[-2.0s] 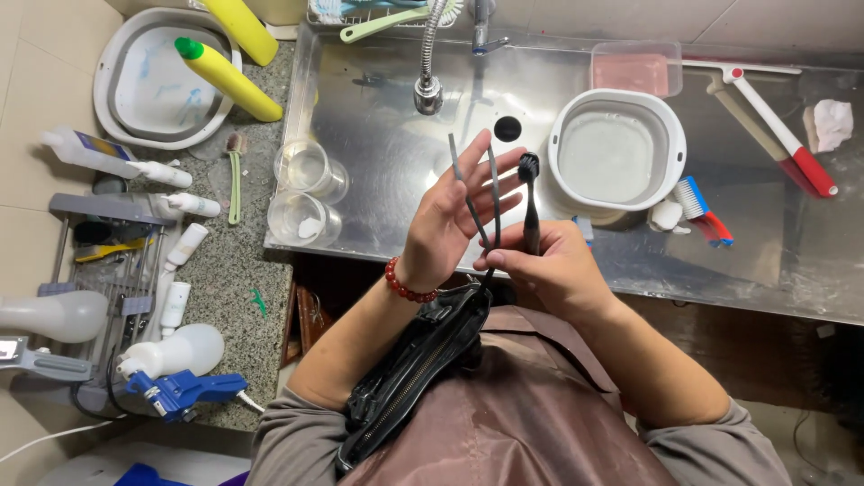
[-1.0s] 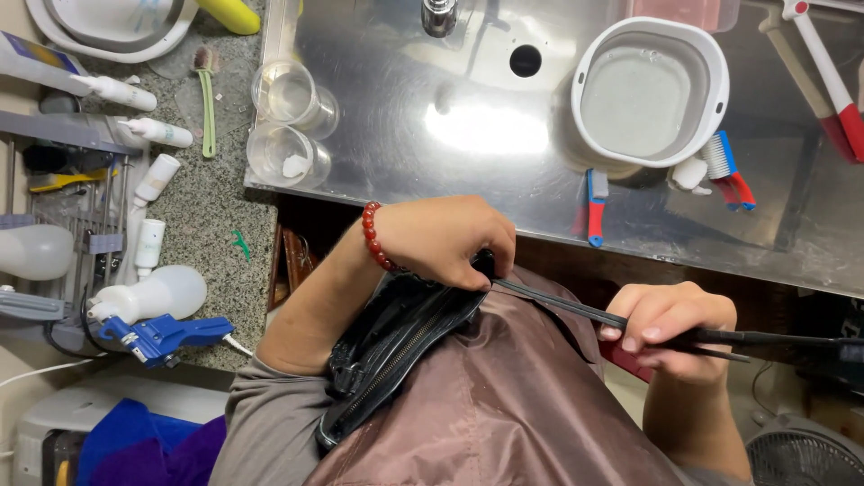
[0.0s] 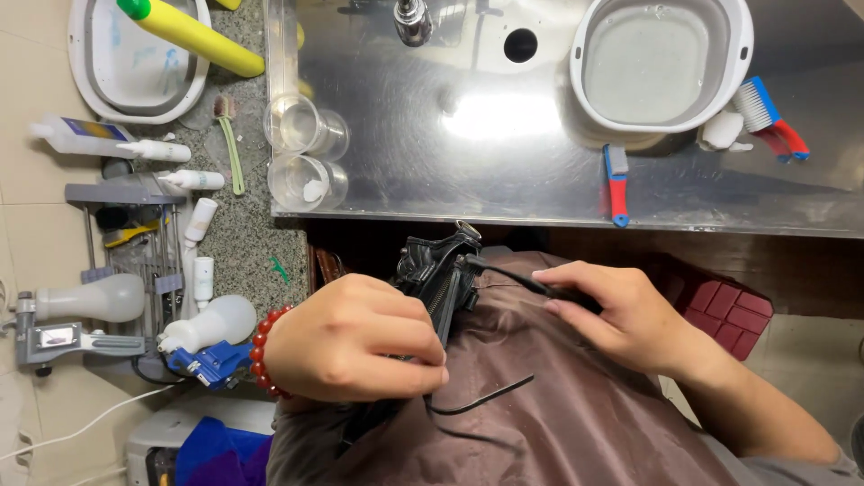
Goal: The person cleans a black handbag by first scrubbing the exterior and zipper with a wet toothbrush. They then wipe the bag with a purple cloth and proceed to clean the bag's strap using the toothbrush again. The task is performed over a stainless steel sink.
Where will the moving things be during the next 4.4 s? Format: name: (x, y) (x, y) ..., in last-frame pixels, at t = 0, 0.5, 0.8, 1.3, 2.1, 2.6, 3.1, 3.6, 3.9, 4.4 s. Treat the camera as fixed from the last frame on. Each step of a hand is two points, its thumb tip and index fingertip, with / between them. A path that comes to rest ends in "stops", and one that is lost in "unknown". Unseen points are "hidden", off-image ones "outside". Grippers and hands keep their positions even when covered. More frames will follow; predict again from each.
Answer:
black leather handbag: (425, 297) (418, 306) (416, 305) (414, 310) (409, 318) (413, 312) (416, 312) (441, 305) (463, 284) (457, 252)
black toothbrush: (547, 288) (525, 296) (518, 307) (518, 295) (525, 301) (513, 332) (572, 233) (520, 206) (524, 205) (496, 237)
left hand: (417, 385)/(433, 371) (422, 414)/(414, 403) (416, 414)/(410, 404) (413, 401)/(405, 398) (403, 399)/(395, 388) (410, 403)/(390, 399) (413, 398)/(400, 390) (475, 286)/(470, 285) (471, 274)/(469, 263) (454, 316)/(460, 308)
right hand: (557, 304)/(544, 271) (548, 331)/(522, 299) (548, 328)/(526, 298) (539, 323)/(515, 293) (544, 330)/(520, 300) (543, 345)/(520, 313) (559, 266)/(560, 244) (485, 241)/(504, 232) (497, 238)/(502, 217) (476, 251)/(472, 227)

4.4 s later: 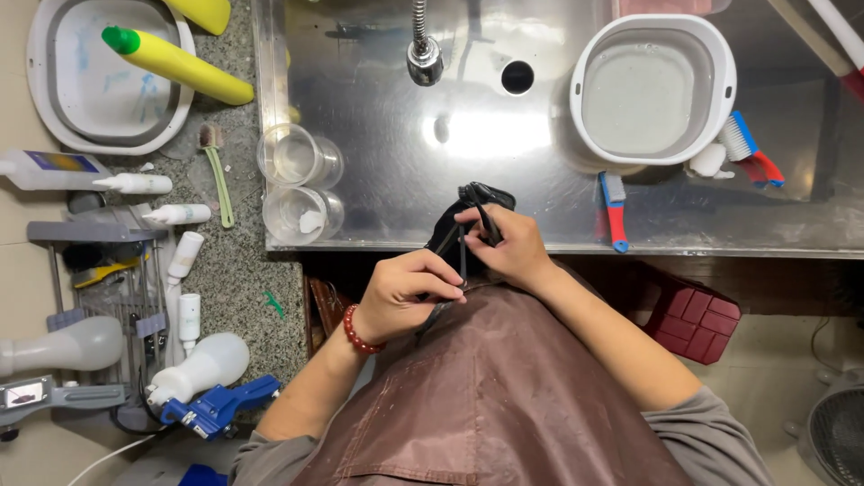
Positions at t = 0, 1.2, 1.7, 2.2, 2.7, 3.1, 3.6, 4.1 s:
black leather handbag: (451, 240) (459, 216) (463, 222) (463, 224) (463, 226) (459, 220) stops
black toothbrush: (489, 225) (535, 241) (526, 248) (515, 251) (523, 249) (517, 263) (520, 260) (535, 228)
left hand: (451, 303)/(457, 295) (477, 243)/(488, 227) (483, 264)/(491, 228) (482, 272)/(487, 234) (476, 268)/(485, 232) (465, 265)/(481, 222) (475, 229)/(481, 222) (492, 244)/(492, 236)
right hand: (468, 240)/(465, 217) (535, 249)/(536, 230) (533, 248)/(525, 230) (529, 258)/(514, 237) (531, 262)/(517, 242) (529, 264)/(514, 242) (529, 271)/(510, 251) (545, 235)/(528, 213)

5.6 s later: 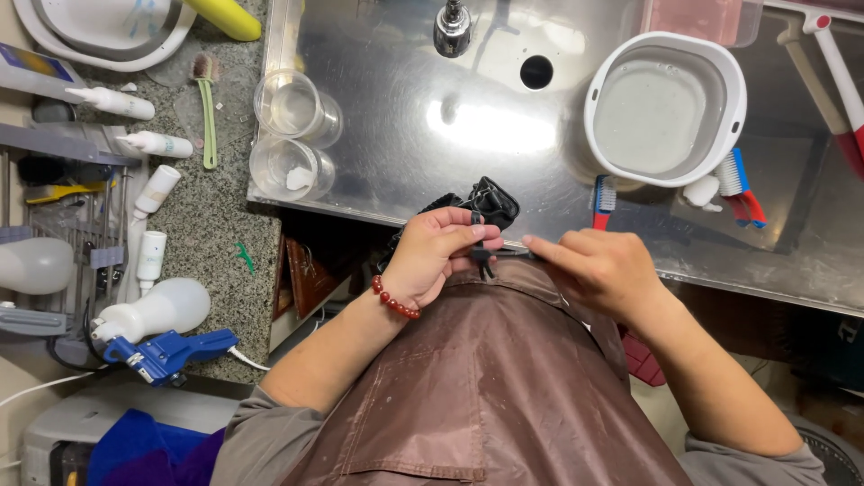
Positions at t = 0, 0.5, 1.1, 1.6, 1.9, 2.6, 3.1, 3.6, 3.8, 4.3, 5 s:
black leather handbag: (467, 205) (481, 209) (453, 208) (422, 229) (417, 228) (422, 226) (419, 224) stops
black toothbrush: (527, 252) (532, 277) (524, 217) (521, 212) (545, 244) (536, 271) (532, 288) (509, 250) (513, 245) (549, 255) (533, 252)
left hand: (478, 225)/(482, 221) (465, 214)/(473, 217) (479, 213)/(474, 215) (467, 208)/(505, 213) (472, 205)/(509, 206) (477, 205)/(515, 217) (474, 199)/(509, 215) (473, 195)/(505, 199) (474, 193)/(512, 195) (479, 205)/(528, 208) (479, 199)/(526, 205)
right hand: (548, 258)/(526, 236) (551, 274)/(532, 253) (484, 248)/(488, 238) (483, 256)/(486, 256) (532, 260)/(535, 250) (538, 273)/(556, 263) (540, 292)/(552, 275) (487, 276)/(485, 282) (480, 276)/(479, 293) (547, 272)/(572, 269) (534, 273)/(563, 264)

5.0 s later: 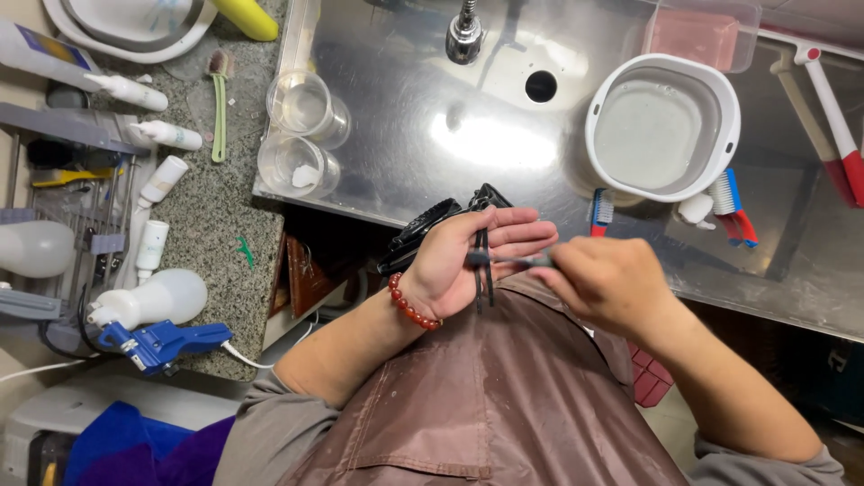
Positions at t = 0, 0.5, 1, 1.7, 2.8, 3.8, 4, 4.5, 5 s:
black leather handbag: (421, 231) (419, 227) (419, 227) (408, 231) (416, 218) (442, 252) (450, 247) (463, 252) (473, 253)
black toothbrush: (537, 261) (532, 301) (539, 267) (544, 299) (554, 284) (609, 165) (634, 94) (582, 222) (564, 189)
left hand: (486, 207)/(532, 215) (479, 199)/(524, 206) (478, 198)/(526, 203) (470, 189)/(515, 192) (476, 193)/(525, 195) (490, 217)/(502, 200) (503, 198)/(526, 195) (505, 204)/(536, 183) (505, 216)/(535, 182)
right hand: (538, 281)/(566, 274) (531, 320)/(561, 310) (535, 281)/(555, 275) (541, 307)/(557, 294) (545, 298)/(559, 279) (551, 202)/(544, 192) (589, 133)/(584, 116) (573, 232)/(583, 213) (560, 204)/(568, 187)

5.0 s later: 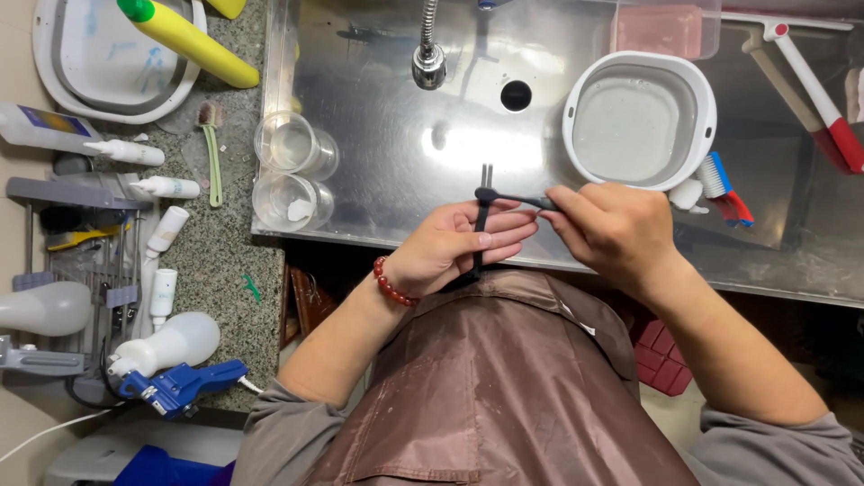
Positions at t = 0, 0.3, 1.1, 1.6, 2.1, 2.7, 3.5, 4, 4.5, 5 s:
black toothbrush: (545, 204) (540, 211) (537, 238) (535, 235) (555, 204) (537, 233) (545, 222) (540, 222) (537, 241) (551, 209)
left hand: (493, 237)/(519, 200) (490, 237)/(517, 201) (473, 194)/(514, 195) (476, 197)/(517, 203) (492, 239)/(519, 201) (492, 241)/(519, 201) (490, 238)/(517, 197) stops
right hand: (544, 219)/(549, 202) (541, 226)/(545, 208) (546, 235)/(542, 217) (549, 234)/(539, 213) (556, 217)/(557, 191) (552, 229)/(546, 204) (545, 231)/(547, 200) (545, 224)/(547, 197) (544, 238)/(548, 209) (551, 218)/(555, 189)

